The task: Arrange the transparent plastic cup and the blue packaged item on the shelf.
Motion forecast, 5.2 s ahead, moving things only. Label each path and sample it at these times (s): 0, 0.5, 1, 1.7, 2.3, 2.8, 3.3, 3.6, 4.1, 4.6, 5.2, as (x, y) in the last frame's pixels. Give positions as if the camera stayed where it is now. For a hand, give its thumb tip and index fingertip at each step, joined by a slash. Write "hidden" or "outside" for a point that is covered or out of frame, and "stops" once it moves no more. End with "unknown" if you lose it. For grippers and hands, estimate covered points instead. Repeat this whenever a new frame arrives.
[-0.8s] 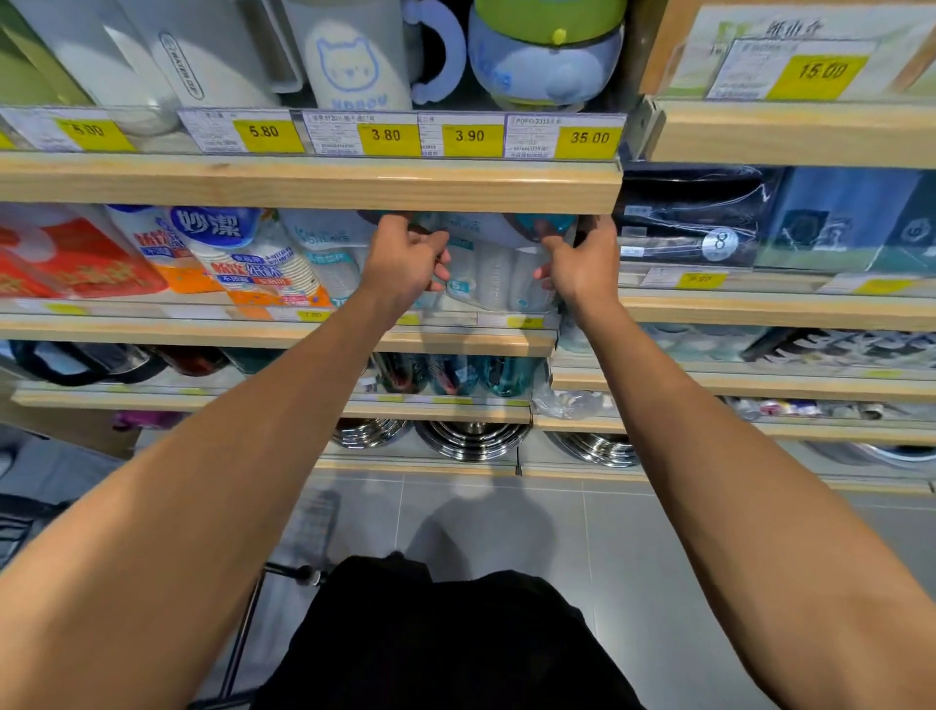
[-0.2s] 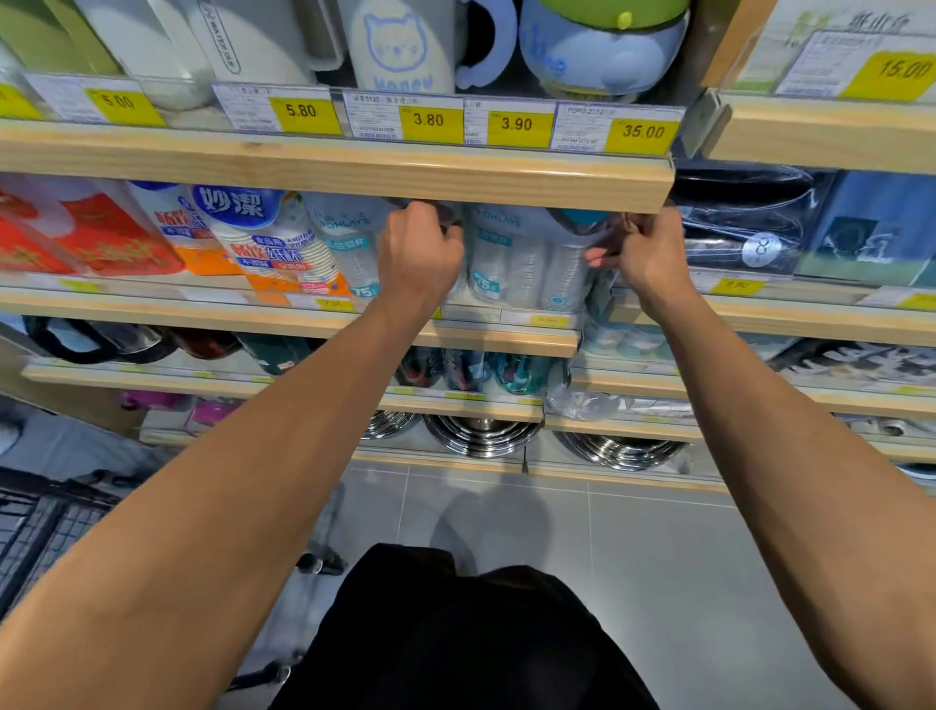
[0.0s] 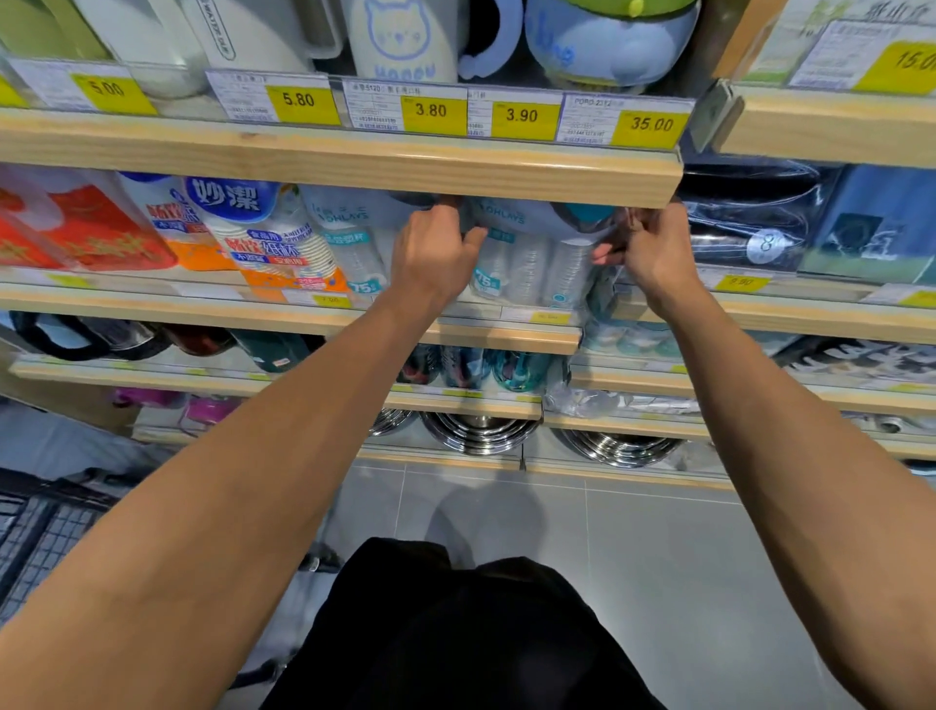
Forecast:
blue and teal packaged box: (882, 224) (882, 224) (882, 224) (882, 224) (882, 224) (882, 224) (928, 220) (920, 223) (929, 222) outside outside
white and yellow price tag: (904, 296) (904, 296) (904, 296) (904, 296) (904, 296) (904, 296) (904, 296) (904, 296) (904, 296) (903, 294) outside
left hand: (477, 221)/(448, 237) (500, 234)/(467, 252) (497, 213)/(481, 265) (416, 206)/(400, 223) (476, 250)/(468, 266) (889, 286)/(884, 261) (929, 222)/(892, 233) (906, 189)/(890, 197) (925, 224)/(872, 202) (906, 260)/(866, 267) outside
right hand: (626, 224)/(610, 218) (594, 221)/(608, 209) (583, 233)/(615, 203) (570, 226)/(630, 204) (591, 242)/(636, 223) outside outside outside outside outside outside

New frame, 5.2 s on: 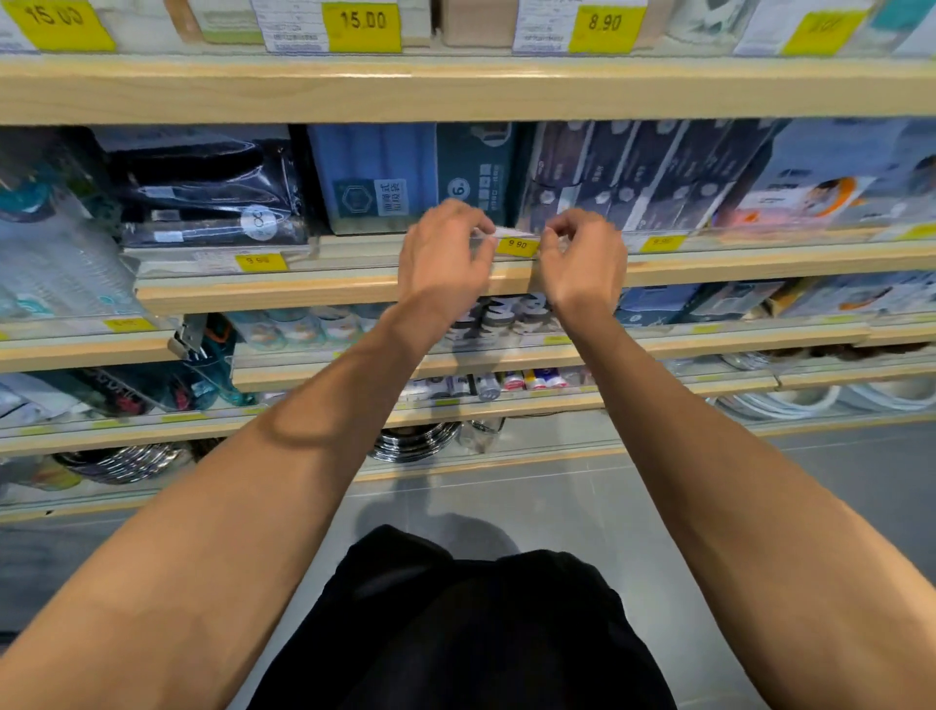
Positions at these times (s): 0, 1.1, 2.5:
white and yellow price tag: (506, 243) (539, 240) (390, 253)
left hand: (491, 231)/(491, 228) (515, 223)/(512, 197) (353, 263)/(360, 235)
right hand: (554, 226)/(549, 228) (598, 234)/(589, 215) (428, 268)/(402, 230)

